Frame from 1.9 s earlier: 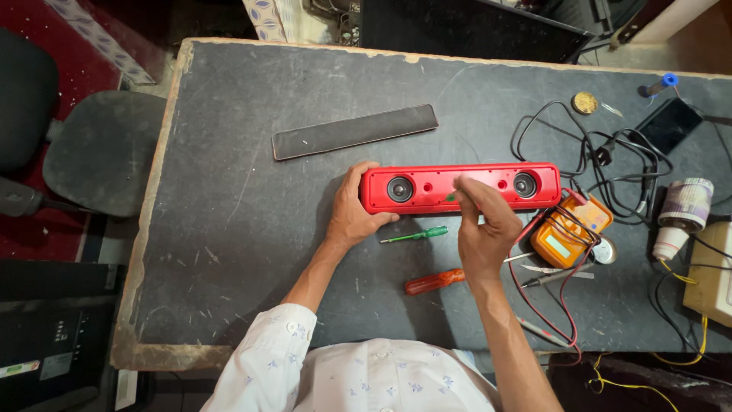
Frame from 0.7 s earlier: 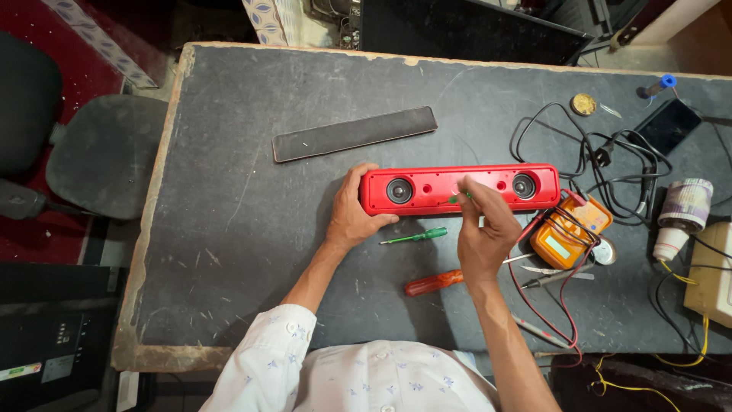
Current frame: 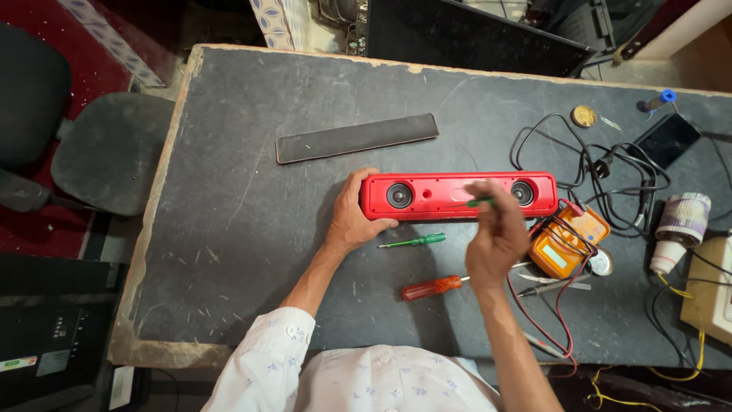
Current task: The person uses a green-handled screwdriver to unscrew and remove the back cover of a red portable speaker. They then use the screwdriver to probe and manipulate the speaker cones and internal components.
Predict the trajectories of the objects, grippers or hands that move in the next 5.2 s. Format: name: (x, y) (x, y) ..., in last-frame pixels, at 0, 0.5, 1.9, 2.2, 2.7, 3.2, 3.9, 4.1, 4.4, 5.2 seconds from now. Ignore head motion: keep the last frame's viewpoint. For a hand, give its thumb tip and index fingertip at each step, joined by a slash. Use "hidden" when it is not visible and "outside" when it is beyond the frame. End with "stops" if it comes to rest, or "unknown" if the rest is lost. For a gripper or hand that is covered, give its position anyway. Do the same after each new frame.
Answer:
red portable speaker: (459, 196) (447, 193) (401, 196) (400, 192) (405, 184) (447, 198) (514, 162) (497, 171) (473, 197) (410, 195)
left hand: (394, 222)/(373, 172) (379, 220)/(364, 174) (336, 188)/(312, 204) (338, 224)/(326, 170) (348, 199)/(335, 158) (380, 229)/(392, 176) (360, 211)/(359, 170) (380, 208)/(384, 169) (347, 192)/(342, 150) (350, 193)/(346, 180)
right hand: (484, 200)/(488, 181) (556, 194)/(555, 173) (476, 218)/(469, 168) (480, 216)/(471, 166) (479, 219)/(471, 167) (453, 218)/(462, 164) (488, 188)/(544, 151) (484, 198)/(533, 154) (478, 211)/(516, 166) (419, 219)/(418, 181)

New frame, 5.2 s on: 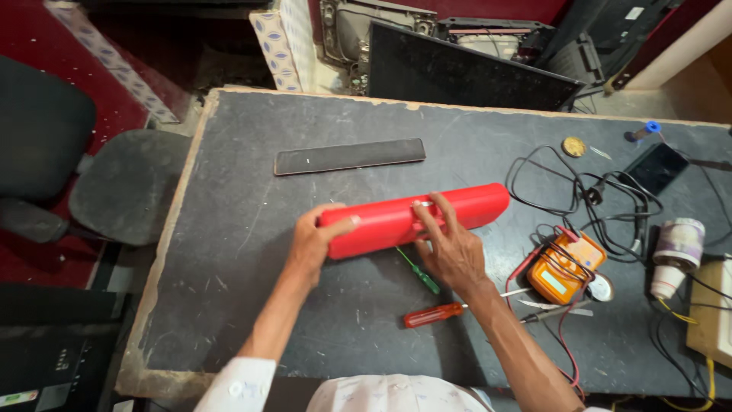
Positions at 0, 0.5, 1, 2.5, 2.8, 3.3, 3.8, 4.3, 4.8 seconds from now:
red portable speaker: (412, 220) (406, 220) (408, 240) (408, 242) (408, 242) (409, 242) (404, 240) stops
small green-handled screwdriver: hidden hidden hidden (460, 237) (459, 237) (401, 234) (366, 226) (358, 225) (369, 214)
green tester screwdriver: (420, 272) (444, 269) (504, 258) (513, 255) stops
left hand: (354, 218)/(351, 206) (341, 243)/(334, 199) (341, 271)/(338, 223) (342, 267)/(337, 228) (342, 268)/(337, 228) (343, 268)/(336, 226) (339, 268)/(332, 225) stops
right hand: (421, 242)/(419, 206) (461, 277)/(449, 265) (521, 270)/(517, 251) (459, 237)/(467, 220) (460, 238)/(469, 218) (402, 238)/(404, 216) (364, 230)/(360, 208) (356, 228)/(352, 210) (370, 216)/(369, 195)

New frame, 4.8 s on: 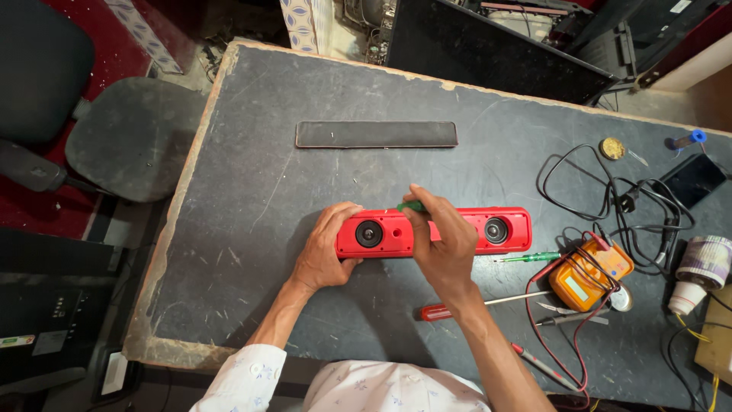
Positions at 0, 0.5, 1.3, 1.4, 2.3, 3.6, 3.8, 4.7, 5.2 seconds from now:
small green-handled screwdriver: (409, 206) (413, 166) (517, 234) (520, 233) (510, 218) (482, 209) stops
left hand: (359, 256)/(357, 208) (361, 262)/(358, 209) (364, 255)/(366, 212) (364, 255)/(364, 210) (367, 253)/(365, 209) (372, 262)/(361, 204) stops
right hand: (409, 208)/(413, 185) (411, 168)/(414, 157) (514, 233)/(531, 214) (517, 232)/(534, 213) (503, 221)/(522, 198) (478, 211)/(486, 185) (477, 210)/(483, 184) (476, 212)/(484, 190) (478, 210)/(487, 190)

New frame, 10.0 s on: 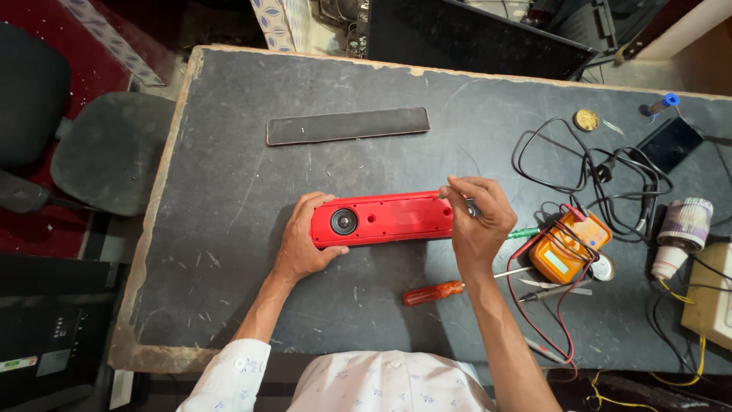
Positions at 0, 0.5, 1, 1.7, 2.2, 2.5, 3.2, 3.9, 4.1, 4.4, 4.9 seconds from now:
small green-handled screwdriver: (450, 191) (447, 189) (445, 192) (448, 189) (456, 192) (453, 193) (472, 209) (450, 228) stops
right hand: (445, 188)/(451, 176) (450, 191)/(454, 168) (446, 191)/(448, 172) (449, 193)/(454, 168) (444, 191)/(452, 170) (446, 193)/(453, 168) (472, 210)/(485, 178) (450, 226)/(454, 206) (447, 224)/(455, 206) (444, 225)/(457, 205) (444, 223)/(453, 209)

